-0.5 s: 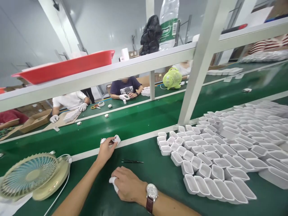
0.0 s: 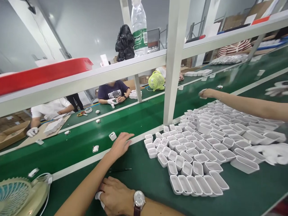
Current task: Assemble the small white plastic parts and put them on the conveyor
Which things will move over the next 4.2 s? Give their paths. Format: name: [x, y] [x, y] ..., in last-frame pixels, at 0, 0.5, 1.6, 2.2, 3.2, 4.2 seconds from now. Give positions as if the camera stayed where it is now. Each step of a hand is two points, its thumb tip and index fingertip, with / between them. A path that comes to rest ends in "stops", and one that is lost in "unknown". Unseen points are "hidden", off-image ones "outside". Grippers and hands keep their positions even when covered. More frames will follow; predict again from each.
white plastic charger shell: [148, 142] [129, 147] [91, 178] [87, 179] [87, 189] [86, 191]
small white circuit board insert: [95, 148] [95, 148] [125, 139] [125, 176] [124, 167] [125, 170]
left hand: [129, 139]/[132, 135] [124, 149]/[125, 149] [91, 182]/[87, 167] [90, 181]/[86, 170] [91, 190]/[92, 176] [93, 191]/[93, 177]
right hand: [101, 204]/[101, 197] [103, 203]/[100, 198] [106, 146]/[107, 142] [101, 193]/[90, 191] [99, 187]/[88, 179] [98, 191]/[84, 182]

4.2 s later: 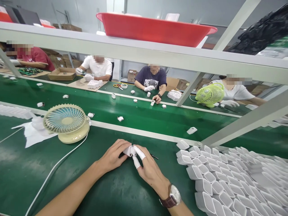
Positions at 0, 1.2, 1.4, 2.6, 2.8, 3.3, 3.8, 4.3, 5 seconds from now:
white plastic charger shell: [128, 151] [126, 142] [127, 142] [152, 124] stops
white plastic charger shell: [184, 160] [184, 160] [184, 160] [184, 160] [183, 160] [129, 137] [120, 143] stops
small white circuit board insert: [91, 115] [91, 115] [91, 115] [91, 115] [91, 115] [91, 115] [91, 115] [130, 126] [130, 147]
left hand: [127, 153]/[133, 144] [123, 138]/[123, 140] [123, 137]/[123, 139] [183, 161]/[186, 158] [184, 163]/[182, 163] [133, 139]/[131, 141] [125, 147]/[123, 132] [121, 147]/[122, 134] [121, 147]/[123, 134]
right hand: [137, 158]/[134, 144] [133, 158]/[130, 147] [132, 160]/[128, 153] [128, 165]/[126, 159] [128, 166]/[125, 159] [130, 164]/[128, 161] [137, 135]/[135, 130] [132, 126]/[130, 122] [150, 149]/[145, 144]

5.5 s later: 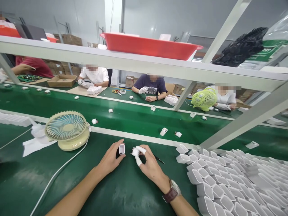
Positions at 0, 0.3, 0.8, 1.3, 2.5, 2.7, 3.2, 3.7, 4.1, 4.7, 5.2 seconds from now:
white plastic charger shell: [122, 149] [126, 154] [127, 157] [127, 158] [132, 159] [132, 159] [133, 158] [133, 158] [133, 158] [133, 161] [133, 163]
small white circuit board insert: [135, 152] [137, 155] [133, 158] [133, 159] hidden hidden hidden hidden hidden hidden hidden
small white circuit board insert: [94, 121] [94, 121] [94, 121] [94, 121] [94, 121] [94, 121] [94, 121] [94, 121] [94, 121] [94, 121] [157, 132]
left hand: [123, 152]/[124, 139] [125, 157]/[128, 144] [126, 159]/[131, 145] [126, 160]/[131, 145] [132, 163]/[136, 154] [131, 163]/[132, 156] [130, 162]/[132, 160] [130, 162]/[131, 163] [131, 163]/[132, 163] [138, 138]/[140, 132] [153, 132]/[152, 128]
right hand: [139, 155]/[134, 146] [141, 160]/[138, 149] [139, 165]/[134, 153] [139, 165]/[135, 150] [137, 162]/[134, 152] [137, 163]/[133, 153] [139, 166]/[134, 156] [138, 166]/[133, 158] [138, 164]/[132, 158] [135, 169]/[133, 156] [132, 171]/[131, 161]

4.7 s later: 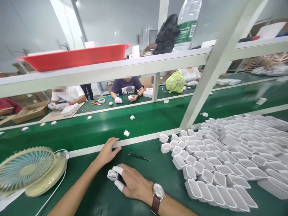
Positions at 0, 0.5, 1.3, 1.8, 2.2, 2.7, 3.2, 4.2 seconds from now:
small white circuit board insert: [127, 133] [129, 132] [145, 148] stops
black tweezers: [140, 157] [140, 157] [140, 157] [140, 157] [134, 154] [118, 167] stops
left hand: [119, 146]/[120, 139] [134, 133]/[133, 129] [135, 147]/[134, 140] [116, 181]/[113, 161] [115, 179]/[113, 165] [114, 179]/[112, 163] stops
right hand: [117, 181]/[112, 169] [115, 186]/[112, 174] [116, 184]/[113, 171] [118, 177]/[114, 164] [137, 156]/[135, 156] [123, 169]/[115, 165] [125, 169]/[118, 165] [125, 170]/[120, 172]

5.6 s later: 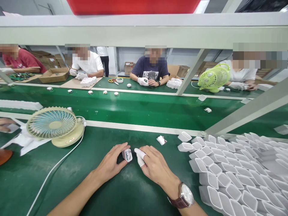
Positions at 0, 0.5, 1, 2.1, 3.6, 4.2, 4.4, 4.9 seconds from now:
white plastic charger shell: [127, 155] [127, 154] [126, 152] [128, 155] [127, 156] [119, 141] [119, 141] [131, 152]
black tweezers: [134, 151] [135, 150] [142, 145] [148, 151] stops
left hand: [127, 158]/[128, 142] [127, 157]/[127, 142] [127, 157]/[125, 141] [128, 160]/[127, 143] [126, 160]/[129, 146] [116, 137]/[117, 138] [116, 137]/[117, 138] [131, 158]/[129, 148]
right hand: [142, 156]/[137, 156] [142, 154]/[137, 153] [147, 149]/[142, 146] [130, 160]/[127, 149] [129, 159]/[126, 151] [131, 159]/[125, 153] [131, 160]/[124, 153] [132, 156]/[131, 148]

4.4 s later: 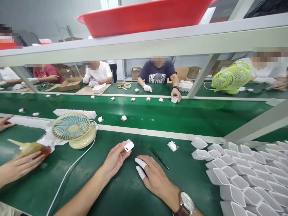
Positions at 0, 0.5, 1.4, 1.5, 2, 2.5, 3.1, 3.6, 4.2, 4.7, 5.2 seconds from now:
white plastic charger shell: [129, 145] [141, 157] [135, 154] [133, 151] [134, 152] [137, 155] [137, 156] [134, 155] [132, 155] [132, 156] [130, 153]
small white circuit board insert: [100, 119] [100, 119] [100, 119] [100, 119] [100, 119] [100, 119] [100, 119] [100, 119] [100, 119] [150, 136] [158, 148]
black tweezers: [158, 157] [158, 157] [153, 153] [153, 153] [145, 156] [147, 158] [148, 156] [151, 155] [156, 158] stops
left hand: [126, 141]/[127, 142] [142, 163]/[139, 153] [137, 154]/[134, 148] [135, 152]/[132, 144] [138, 154]/[133, 144] [141, 159]/[136, 148] [141, 157]/[135, 149] [137, 158]/[136, 148] [133, 157]/[135, 146] [131, 157]/[137, 149] [132, 153]/[133, 144]
right hand: [141, 165]/[135, 158] [143, 161]/[142, 153] [147, 158]/[144, 148] [154, 153]/[151, 149] [148, 159]/[142, 154] [148, 161]/[143, 162] [149, 158]/[145, 158] [153, 158]/[147, 154] [150, 133]/[149, 127] [156, 137]/[152, 134] [162, 164]/[158, 162]

